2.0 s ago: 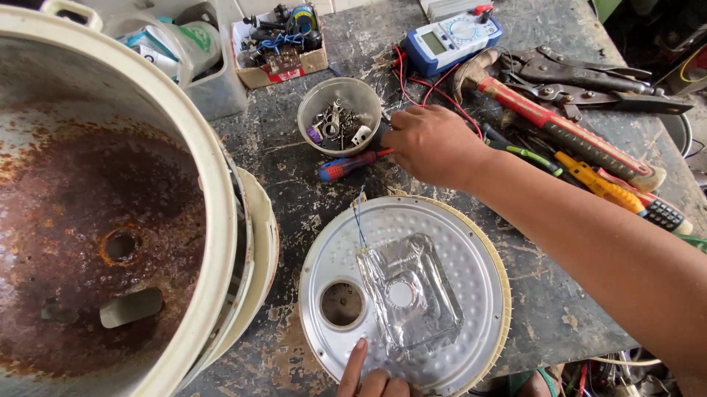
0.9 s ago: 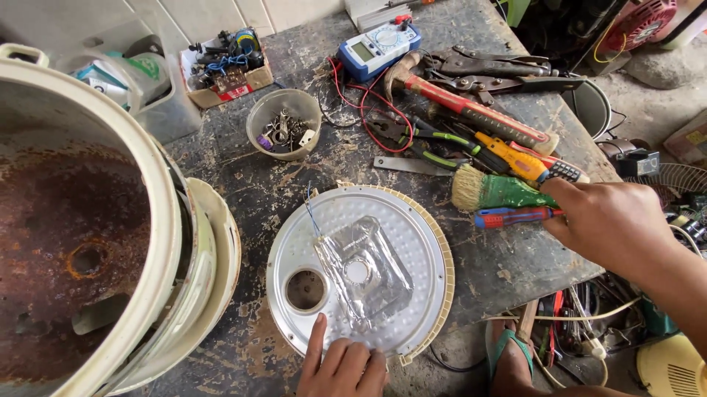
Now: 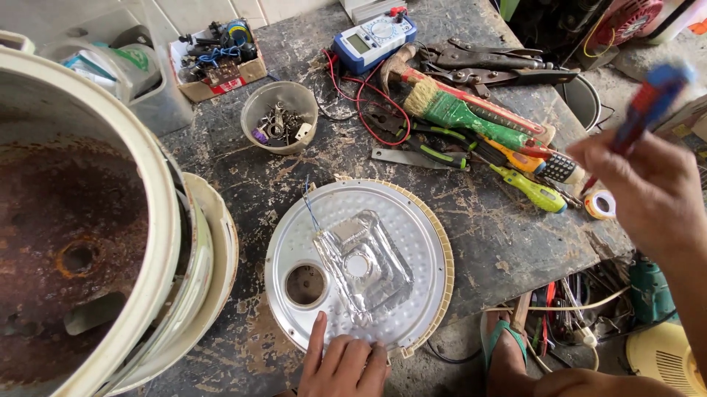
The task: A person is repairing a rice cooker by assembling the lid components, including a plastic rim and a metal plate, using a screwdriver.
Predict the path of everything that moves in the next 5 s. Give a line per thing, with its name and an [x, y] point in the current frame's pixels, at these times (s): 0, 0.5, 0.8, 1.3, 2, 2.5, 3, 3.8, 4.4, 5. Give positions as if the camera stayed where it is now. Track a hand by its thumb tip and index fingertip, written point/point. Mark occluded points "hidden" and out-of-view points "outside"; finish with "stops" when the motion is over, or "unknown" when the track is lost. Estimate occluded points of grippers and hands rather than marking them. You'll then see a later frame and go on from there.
red and blue screwdriver: [635, 119] [581, 181] [390, 128] [273, 126] [297, 128] [448, 245] [464, 287] [484, 341] [499, 318] [531, 288]
small screw: hidden hidden hidden hidden [268, 182] [378, 294] [393, 318] [379, 313] [386, 300] [417, 281]
left hand: [381, 355]/[380, 364] [384, 350]/[378, 364] [384, 351]/[377, 365] [373, 352]/[371, 370] [379, 357]/[371, 357] [382, 320]/[370, 290] [406, 314]/[400, 316] [377, 294]/[388, 288] [389, 288]/[391, 292] [414, 276]/[419, 277]
right hand: [587, 157]/[573, 155] [524, 194]/[526, 196] [399, 152]/[389, 147] [264, 160]/[263, 136] [284, 160]/[289, 135] [422, 273]/[425, 244] [434, 314]/[434, 288] [444, 355]/[468, 328] [457, 334]/[491, 305] [485, 303]/[517, 275]

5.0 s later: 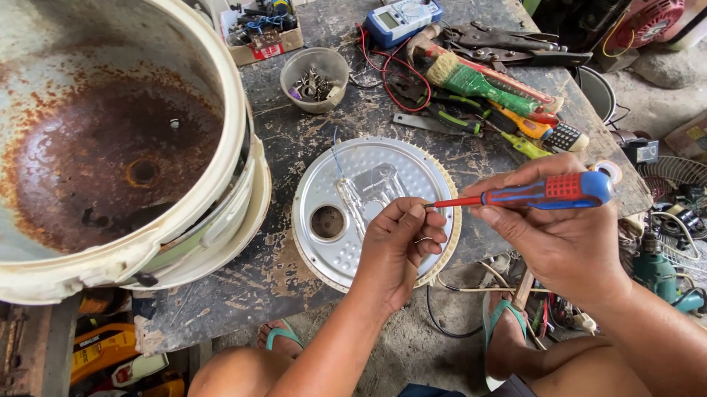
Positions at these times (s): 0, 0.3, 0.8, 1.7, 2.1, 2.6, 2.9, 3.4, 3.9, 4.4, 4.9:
red and blue screwdriver: [521, 195] [541, 184] [521, 179] [502, 195] [481, 180] [484, 189] [473, 192] [473, 196] [465, 192] [470, 199] [473, 190]
small screw: [426, 205] [447, 195] [452, 189] [445, 208] [440, 201] [439, 208] [439, 215] stops
left hand: [423, 209]/[427, 211] [433, 211]/[435, 199] [454, 255]/[438, 213] [453, 251]/[437, 214] [454, 256]/[438, 214] stops
right hand: [483, 212]/[511, 185] [501, 200]/[528, 173] [494, 195]/[509, 169] [482, 208]/[480, 192] [470, 205]/[499, 125] [463, 194]/[500, 180] [474, 184]/[470, 169] [468, 178]/[492, 173] [467, 181]/[480, 182] [464, 188]/[487, 185] [476, 193]/[493, 178]

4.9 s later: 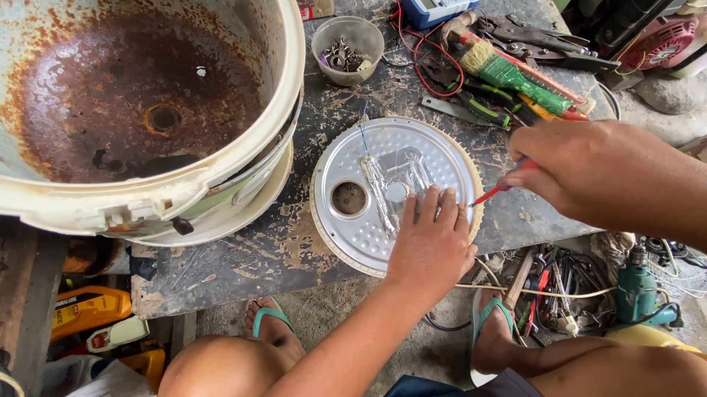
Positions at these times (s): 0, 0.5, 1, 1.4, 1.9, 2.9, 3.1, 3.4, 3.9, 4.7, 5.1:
red and blue screwdriver: [510, 180] [520, 172] [525, 177] [524, 171] [516, 175] [432, 14] [410, 31] [419, 49] [431, 43] [471, 48] [441, 48]
clear plastic cup of screws: [347, 50] [347, 50] [347, 50] [347, 50] [347, 50] [347, 50] [347, 50] [347, 50] [353, 38] [360, 50] [366, 54]
left hand: [477, 248]/[461, 207] [477, 247]/[462, 207] [478, 247]/[463, 207] [478, 247]/[461, 207] [478, 247]/[464, 208] [490, 249]/[465, 206] [485, 223]/[472, 200] [459, 160]/[441, 136] [352, 45]/[346, 66] [344, 72]/[341, 81] [348, 79]/[344, 87]
right hand: [515, 183]/[533, 170] [518, 176]/[533, 171] [506, 183]/[551, 170] [506, 188]/[529, 164] [509, 188]/[525, 175] [430, 19]/[444, 3] [408, 35]/[418, 22] [420, 58]/[427, 41] [430, 57]/[439, 36] [474, 51]/[488, 34] [440, 59]/[452, 39]

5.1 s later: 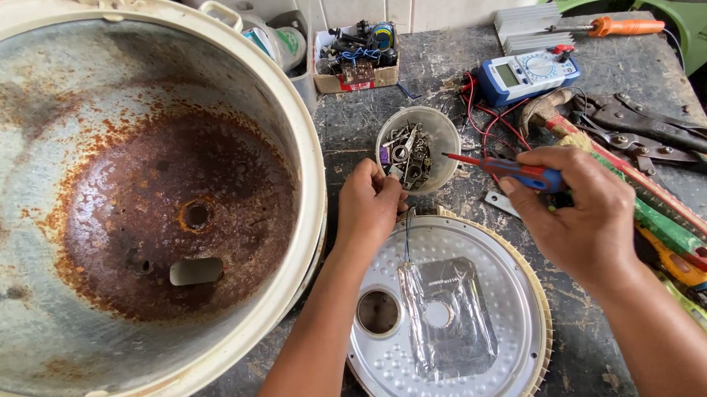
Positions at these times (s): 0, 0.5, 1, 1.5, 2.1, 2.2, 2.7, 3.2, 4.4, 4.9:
red and blue screwdriver: [508, 169] [478, 168] [475, 170] [494, 168] [523, 155] [529, 154] [507, 166] [473, 191] [496, 161] [557, 150]
left hand: [392, 178]/[385, 190] [390, 181]/[382, 192] [389, 184]/[382, 193] [390, 173]/[382, 185] [412, 184]/[406, 197] [412, 185]/[404, 196] [393, 182]/[369, 152] [391, 187]/[375, 140] stops
right hand: [506, 180]/[524, 161] [469, 175]/[477, 159] [468, 177]/[476, 163] [489, 177]/[507, 158] [528, 160]/[548, 143] [534, 157]/[557, 139] [504, 177]/[521, 156] [471, 203]/[478, 185] [503, 170]/[516, 152] [572, 151]/[596, 130]

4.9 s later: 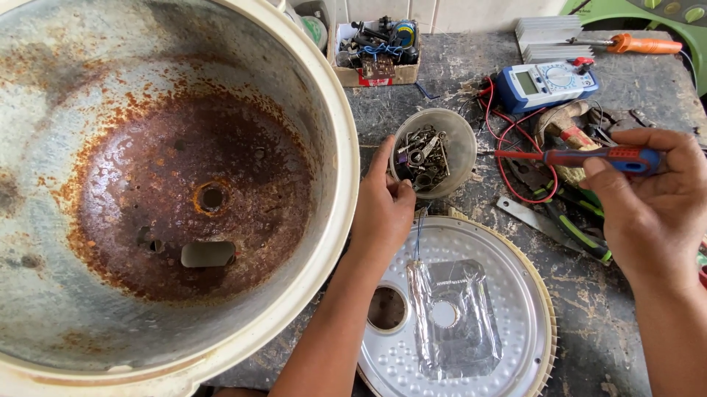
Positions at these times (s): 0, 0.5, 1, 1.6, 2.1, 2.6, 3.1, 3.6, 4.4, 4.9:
red and blue screwdriver: [577, 159] [549, 169] [556, 187] [498, 311] [441, 371] outside outside [366, 380] [370, 370] [357, 364]
clear plastic cup of screws: [433, 153] [425, 145] [419, 168] stops
small screw: [483, 153] [483, 168] [472, 192] [396, 309] [355, 361] [367, 383] [357, 381] [343, 362] [318, 377] [312, 374]
left hand: [406, 182]/[390, 134] [409, 173]/[380, 140] [415, 196]/[395, 157] [396, 304]/[397, 306] [372, 357]/[375, 345] [371, 370]/[372, 368] [373, 369]/[374, 366] [343, 351]/[364, 331] [361, 326]/[328, 325] [364, 326]/[324, 356]
right hand: [592, 160]/[618, 141] [553, 171]/[573, 153] [567, 191]/[590, 164] [503, 322]/[523, 274] [448, 379]/[457, 329] outside/[479, 368] outside/[436, 381] [365, 395]/[361, 346] [374, 391]/[366, 343] [363, 385]/[350, 333]

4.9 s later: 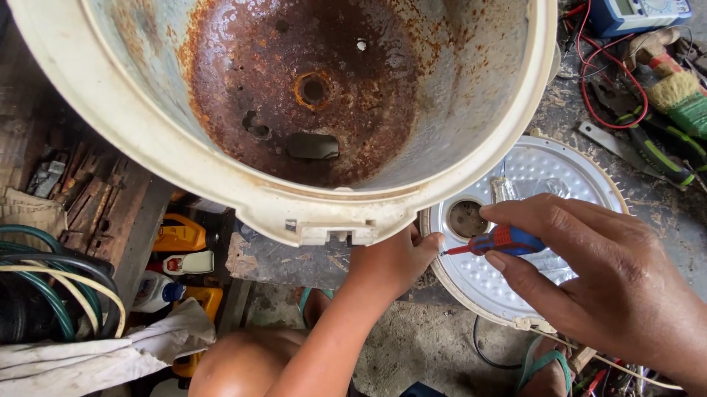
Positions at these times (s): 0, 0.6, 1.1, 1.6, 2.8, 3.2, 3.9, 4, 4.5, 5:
red and blue screwdriver: [494, 241] [484, 247] [472, 253] [489, 241] [459, 255] [456, 255] [484, 251] [479, 249] [624, 248] [681, 280]
left hand: [440, 238]/[407, 261] [440, 237]/[414, 248] [439, 238]/[415, 231] [438, 239]/[420, 204] stops
right hand: [498, 261]/[487, 213] [488, 270]/[466, 222] [496, 267]/[454, 234] [461, 252]/[522, 242] [459, 242]/[484, 236] [455, 243]/[503, 238] [486, 262]/[490, 247] [476, 259]/[492, 243] [642, 237]/[639, 245] outside

